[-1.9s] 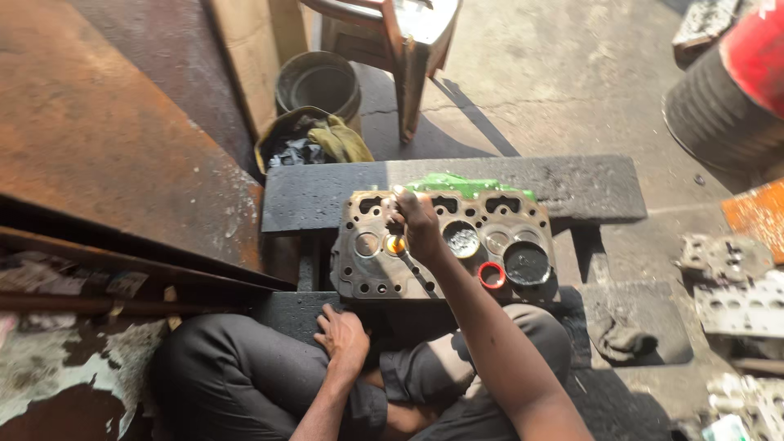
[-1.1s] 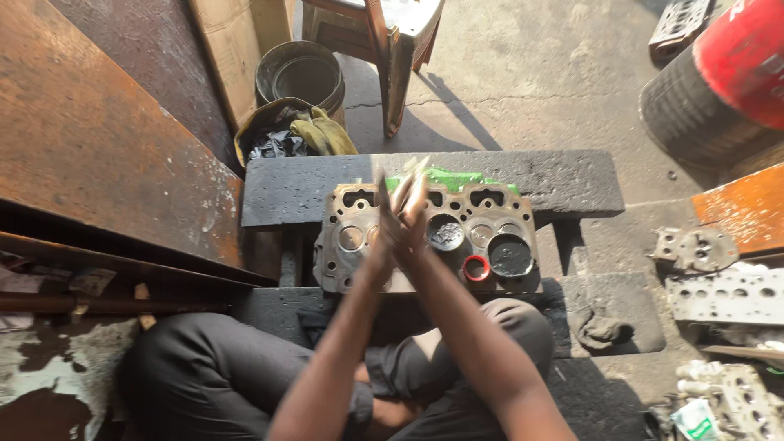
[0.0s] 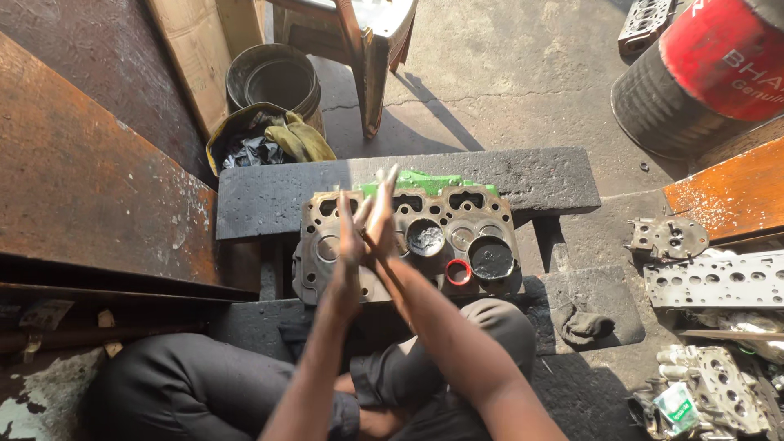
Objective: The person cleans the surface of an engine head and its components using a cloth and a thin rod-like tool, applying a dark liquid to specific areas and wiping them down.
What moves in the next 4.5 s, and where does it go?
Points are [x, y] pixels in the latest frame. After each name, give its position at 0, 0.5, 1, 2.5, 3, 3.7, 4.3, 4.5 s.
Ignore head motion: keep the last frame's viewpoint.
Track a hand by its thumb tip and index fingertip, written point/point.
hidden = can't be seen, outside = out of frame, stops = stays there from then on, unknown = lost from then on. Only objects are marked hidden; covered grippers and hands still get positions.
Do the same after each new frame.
thin valve lapping stick with orange suction cup: [365, 235] [378, 220] [386, 212] [360, 229] [342, 220] [346, 220] [351, 222] [359, 219]
left hand: [343, 251]/[341, 196] [377, 253]/[366, 195] [395, 259]/[367, 198] [292, 240]/[287, 234] [292, 237]/[286, 230] [298, 237]/[290, 230] stops
right hand: [384, 186]/[391, 168] [421, 156]/[416, 143] [411, 148]/[433, 125] [354, 224]/[363, 216] [362, 205]/[357, 198] [360, 210]/[353, 210] [358, 216]/[359, 197] [365, 212]/[361, 199]

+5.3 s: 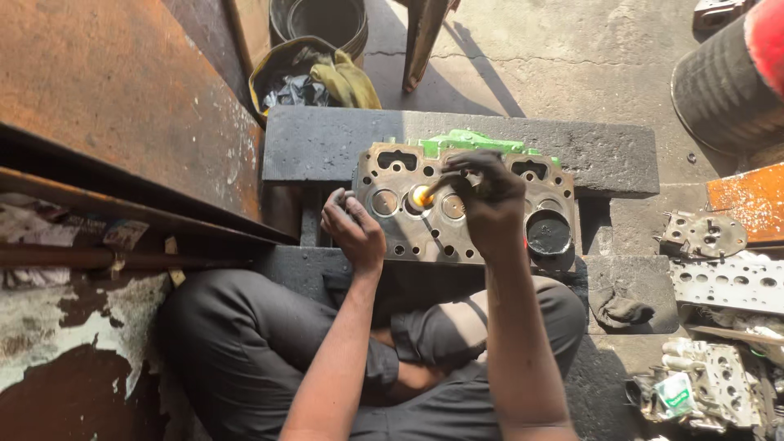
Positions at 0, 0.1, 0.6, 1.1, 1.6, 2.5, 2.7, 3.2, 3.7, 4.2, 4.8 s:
thin valve lapping stick with orange suction cup: [436, 185] [423, 182] [425, 186] [419, 195] [426, 194] [421, 193] [420, 192] [426, 195] [424, 199] [408, 188] [408, 188]
left hand: [349, 198]/[341, 189] [349, 198]/[341, 189] [351, 199]/[343, 190] [351, 200]/[342, 191] [352, 202]/[343, 192] [353, 201]/[344, 191] [352, 202]/[343, 192] [354, 201]/[345, 192] [354, 202]/[345, 192] [360, 203]/[351, 195] [480, 251]/[487, 204]
right hand: [440, 183]/[435, 163] [448, 190]/[440, 163] [416, 185]/[438, 173] [429, 183]/[419, 174] [434, 186]/[437, 178] [434, 182]/[423, 171] [427, 177]/[416, 172] [431, 183]/[437, 178] [422, 193]/[419, 182] [646, 197]/[629, 188] [643, 192]/[628, 184]

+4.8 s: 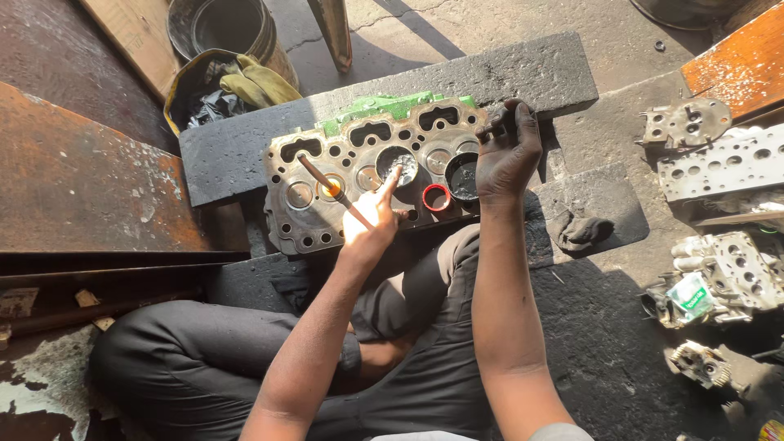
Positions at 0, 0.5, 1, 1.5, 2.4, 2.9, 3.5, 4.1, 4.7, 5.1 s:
thin valve lapping stick with orange suction cup: [317, 174] [317, 174] [317, 174] [330, 178] [336, 171] [336, 173] [328, 167] [332, 166] [325, 180] [326, 180]
left hand: [405, 214]/[397, 166] [407, 207]/[400, 166] [369, 231]/[359, 208] [305, 233]/[307, 196] [310, 230]/[311, 192] [305, 231]/[310, 193] [306, 230]/[309, 192] [318, 292]/[299, 285] [322, 289]/[313, 285] [274, 168]/[259, 140]
right hand: [527, 108]/[512, 104] [521, 107]/[509, 101] [431, 128]/[426, 124] [335, 196]/[309, 162] [319, 187]/[320, 171] [317, 192]/[315, 163] [311, 187]/[307, 171] [303, 189]/[320, 151] [306, 106]/[317, 151] [334, 105]/[315, 130]

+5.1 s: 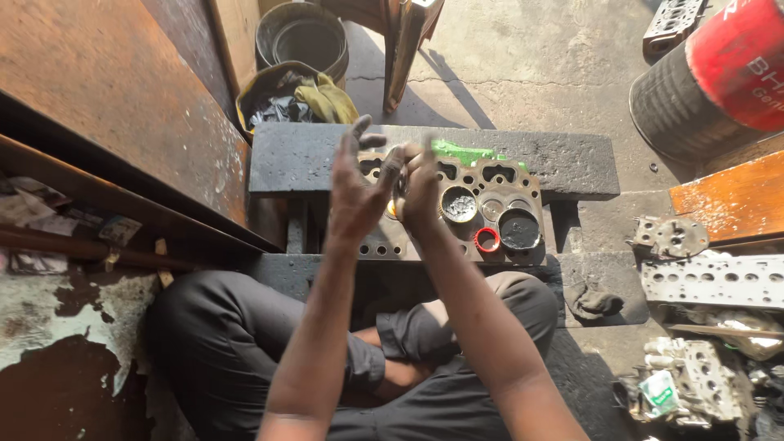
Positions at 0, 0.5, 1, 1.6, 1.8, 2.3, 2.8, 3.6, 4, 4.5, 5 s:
thin valve lapping stick with orange suction cup: [398, 191] [402, 198] [405, 192] [401, 195] [415, 180] [405, 196] [403, 199] [401, 183] [410, 186] [396, 180] [381, 173]
left hand: [401, 166]/[380, 138] [440, 202]/[410, 148] [393, 181]/[393, 128] [391, 120]/[396, 97] [432, 224]/[406, 173] [341, 207]/[326, 201] [344, 206]/[331, 201] [345, 202]/[333, 195] stops
right hand: [445, 127]/[417, 144] [451, 125]/[436, 119] [434, 156]/[415, 136] [418, 194]/[414, 175] [454, 122]/[467, 113] [411, 183]/[405, 174] [407, 188]/[407, 180] [402, 176]/[395, 172] [421, 172]/[422, 166] [387, 180]/[405, 173] [405, 155]/[398, 153]

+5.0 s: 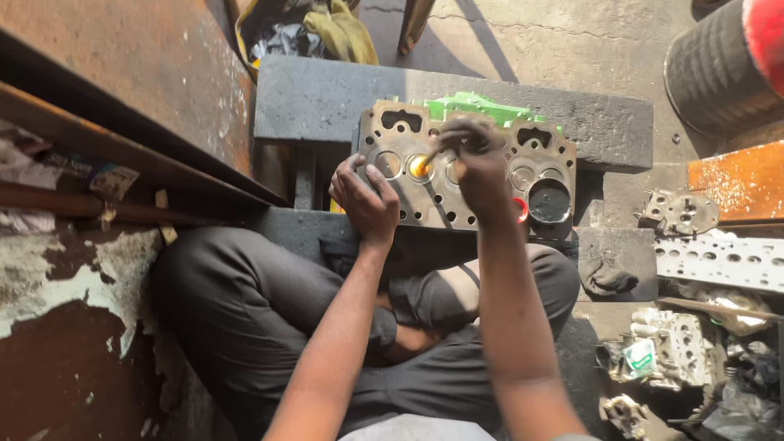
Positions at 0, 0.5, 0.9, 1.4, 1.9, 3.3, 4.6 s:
thin valve lapping stick with orange suction cup: [431, 154] [435, 166] [436, 170] [454, 172] [446, 163] [439, 176] [439, 169]
left hand: [371, 177]/[359, 165] [371, 176]/[360, 166] [373, 184]/[362, 174] [435, 154]/[436, 111] [438, 129]/[444, 78] [312, 192]/[320, 178] [324, 179]/[336, 172]
right hand: [455, 135]/[445, 131] [443, 154]/[451, 144] [457, 166]/[450, 159] [503, 114]/[504, 88] [467, 137]/[449, 115] [464, 152]/[452, 147] [447, 130]/[442, 145]

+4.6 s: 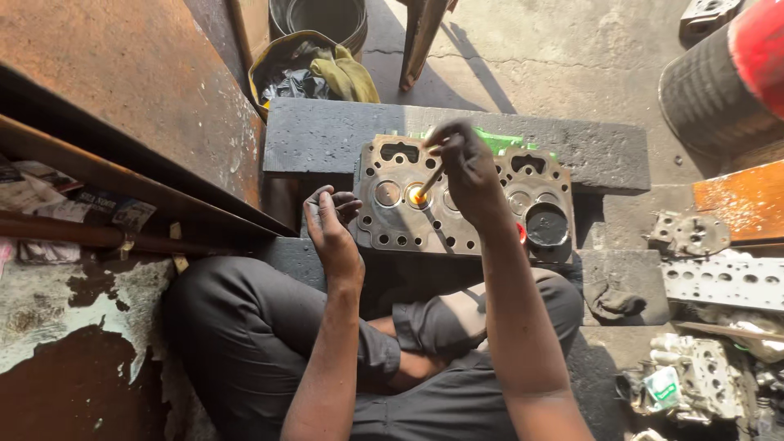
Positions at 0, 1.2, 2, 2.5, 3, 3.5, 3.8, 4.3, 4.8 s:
thin valve lapping stick with orange suction cup: [431, 181] [447, 178] [448, 191] [432, 185] [429, 179] [429, 190] [432, 200] [436, 186] [424, 190]
left hand: [322, 195]/[334, 187] [463, 215]/[438, 158] [361, 199]/[348, 190] stops
right hand: [437, 144]/[433, 158] [498, 120]/[479, 108] [448, 189]/[436, 175] [445, 179]/[443, 168] [412, 185]/[433, 172] [438, 172]/[428, 169] [429, 192]/[430, 178] [444, 176]/[439, 166] [416, 182]/[428, 174]

